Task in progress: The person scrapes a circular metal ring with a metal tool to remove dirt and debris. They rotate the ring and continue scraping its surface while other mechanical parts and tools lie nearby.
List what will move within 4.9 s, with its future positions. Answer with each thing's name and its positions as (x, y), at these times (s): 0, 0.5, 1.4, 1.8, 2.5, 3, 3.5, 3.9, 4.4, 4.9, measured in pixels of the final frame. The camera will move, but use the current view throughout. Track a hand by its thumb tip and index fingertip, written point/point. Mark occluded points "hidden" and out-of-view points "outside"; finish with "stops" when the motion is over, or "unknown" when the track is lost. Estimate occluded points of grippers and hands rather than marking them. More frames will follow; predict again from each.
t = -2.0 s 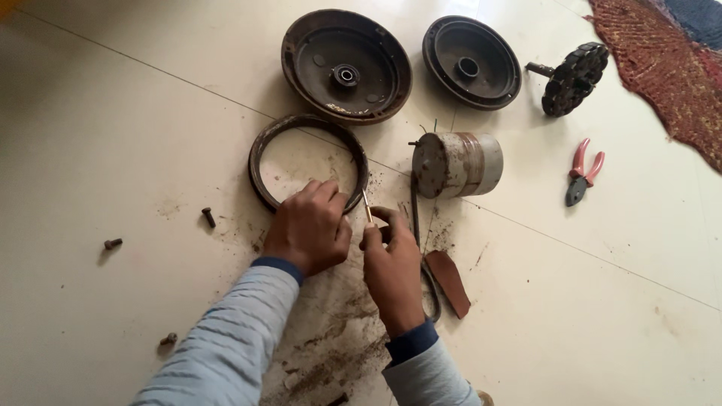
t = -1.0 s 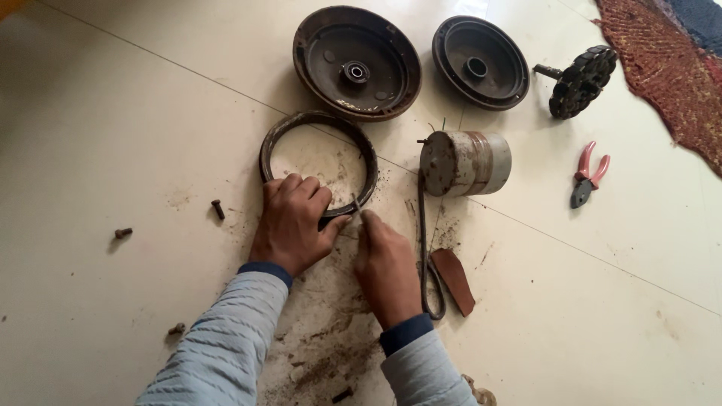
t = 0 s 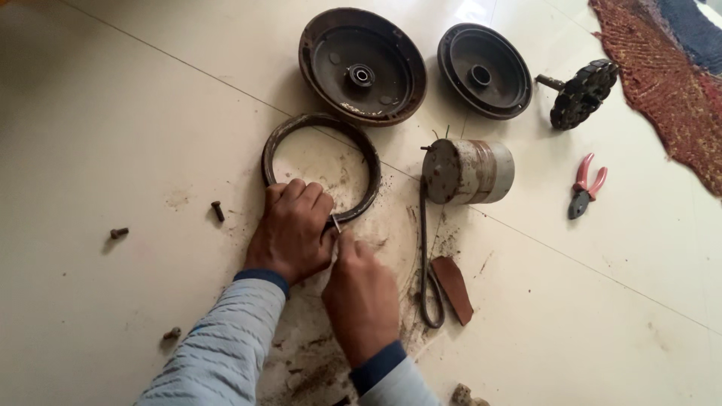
yellow-handled screwdriver: (343, 242) (345, 242) (367, 240) (382, 237) (374, 240) (373, 239) (376, 241) (381, 240) (389, 237) (381, 237)
left hand: (334, 230)/(327, 211) (336, 229)/(330, 210) (336, 231)/(329, 213) (354, 220)/(329, 204) stops
right hand: (357, 254)/(358, 227) (353, 249)/(356, 231) (357, 247)/(359, 240) (378, 242)/(376, 216) (372, 243)/(365, 220) (371, 236)/(364, 225) (375, 247)/(368, 226) (379, 238)/(377, 211) (381, 227)/(377, 209) (372, 227)/(369, 217)

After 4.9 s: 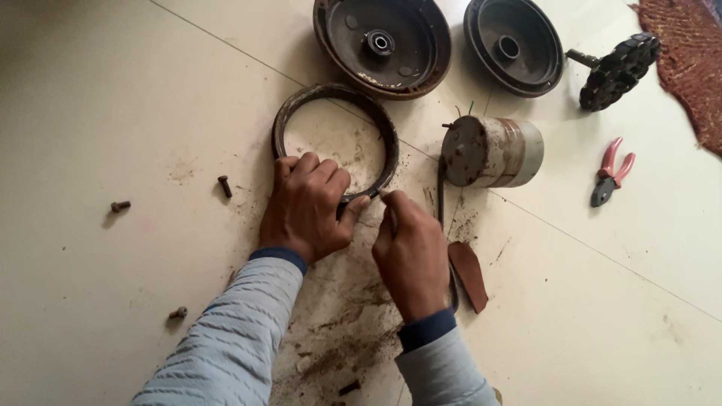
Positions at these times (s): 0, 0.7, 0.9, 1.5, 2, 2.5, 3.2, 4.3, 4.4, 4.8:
left hand: (365, 199)/(343, 190) (366, 199)/(345, 190) (365, 200)/(345, 189) (365, 199)/(345, 189) (366, 199)/(345, 188) (365, 198)/(346, 188) (366, 200)/(347, 189) (349, 185)/(339, 193) stops
right hand: (385, 208)/(382, 198) (387, 212)/(385, 199) (388, 210)/(385, 196) (383, 212)/(381, 200) (382, 217)/(382, 207) (384, 211)/(382, 197) (398, 213)/(396, 192) (382, 218)/(377, 206) (386, 214)/(382, 202) (393, 207)/(392, 192)

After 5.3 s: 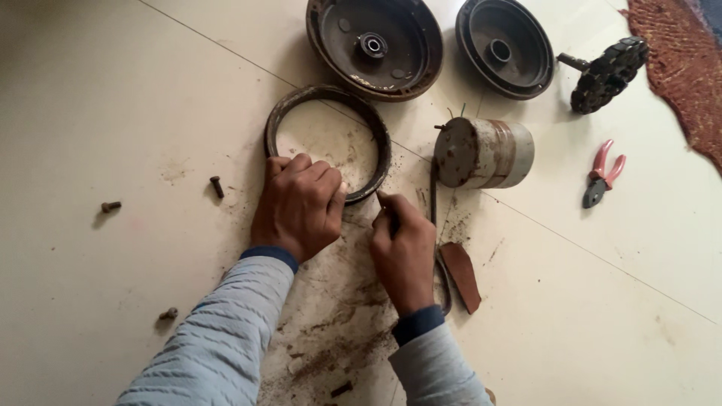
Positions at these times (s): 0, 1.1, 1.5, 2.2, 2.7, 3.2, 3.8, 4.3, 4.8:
dark metal ring: (328, 144) (328, 144) (326, 144) (328, 144) (321, 137) (296, 159) (289, 153) (288, 150) (288, 156)
yellow-handled screwdriver: (390, 218) (386, 225) (391, 220) (377, 252) (366, 247) (360, 240) (345, 238) (347, 231) (358, 214)
left hand: (341, 186)/(332, 193) (342, 184)/(333, 191) (341, 184)/(331, 192) (343, 182)/(333, 188) (324, 200)/(313, 180) (341, 211)/(324, 189) (330, 204)/(321, 184) (326, 205)/(311, 181) (339, 203)/(320, 197)
right hand: (380, 211)/(377, 198) (376, 217)/(367, 207) (381, 213)/(374, 200) (382, 224)/(384, 190) (381, 235)/(374, 215) (359, 239)/(355, 214) (346, 241)/(339, 215) (348, 234)/(344, 207) (354, 214)/(349, 204)

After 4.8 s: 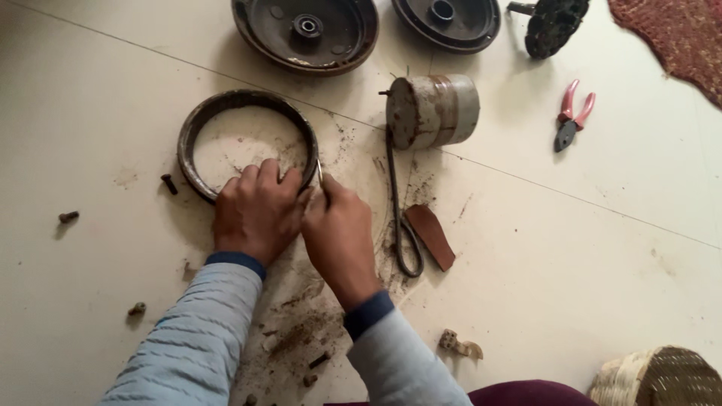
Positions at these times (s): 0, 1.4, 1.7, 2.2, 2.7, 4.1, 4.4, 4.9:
right hand: (317, 194)/(315, 187) (321, 195)/(317, 182) (322, 193)/(317, 180) (324, 186)/(321, 171) (328, 184)/(324, 174) (318, 208)/(317, 184) (319, 202)/(318, 176) (316, 202)/(319, 172)

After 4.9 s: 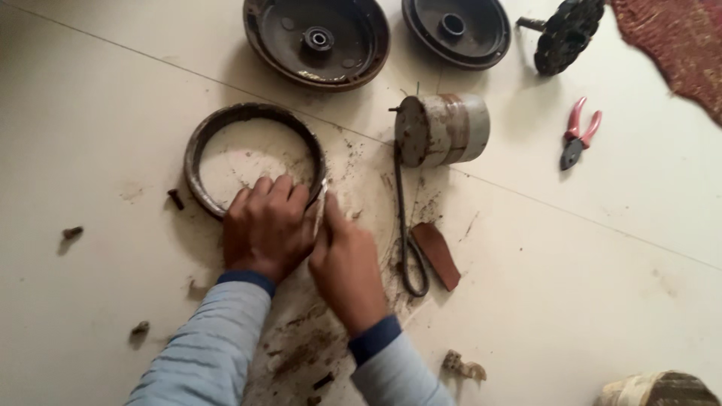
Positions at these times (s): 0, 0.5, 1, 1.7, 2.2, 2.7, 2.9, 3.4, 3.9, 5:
dark metal ring: (255, 164) (255, 163) (257, 162) (257, 162) (259, 163) (258, 163) (261, 165) (271, 166) (274, 158) (270, 160)
yellow-handled screwdriver: (322, 212) (329, 211) (326, 203) (325, 204) (332, 187) (337, 180) (341, 190) (354, 191) (343, 223) (344, 216)
left hand: (312, 204)/(298, 204) (316, 201)/(300, 202) (315, 202)/(300, 202) (313, 201)/(301, 199) (314, 204)/(302, 201) (316, 205)/(303, 203) (319, 208)/(305, 205) (329, 210)/(309, 206) (310, 172)/(288, 192) (313, 173)/(306, 189)
right hand: (322, 215)/(326, 185) (322, 221)/(324, 191) (321, 214)/(328, 184) (324, 204)/(329, 173) (328, 198)/(328, 169) (336, 187)/(332, 165) (335, 184)/(331, 159) (351, 198)/(349, 175) (339, 223)/(343, 198) (340, 216)/(338, 203)

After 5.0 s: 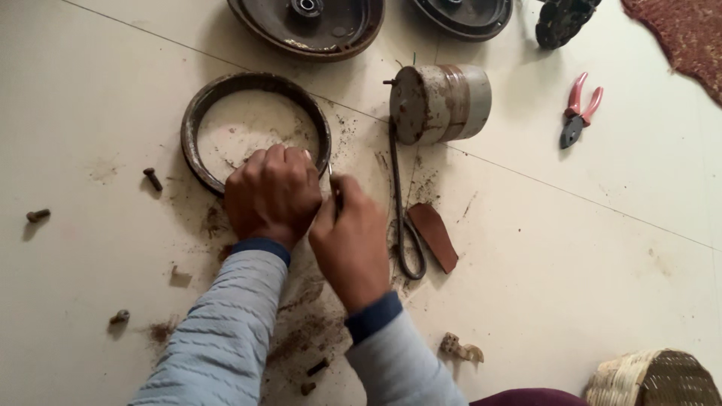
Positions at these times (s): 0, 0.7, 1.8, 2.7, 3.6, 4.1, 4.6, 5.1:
yellow-handled screwdriver: (336, 196) (341, 184) (351, 183) (354, 182) (333, 195) (345, 179) (347, 182) (346, 190)
left hand: (303, 151)/(296, 169) (307, 155)/(299, 172) (308, 159)/(302, 176) (312, 162)/(306, 180) (302, 143)/(295, 160) (298, 152)/(294, 165) stops
right hand: (331, 196)/(329, 183) (334, 186)/(334, 176) (340, 174)/(342, 160) (351, 182)/(350, 164) (333, 196)/(330, 181) (338, 182)/(337, 168) stops

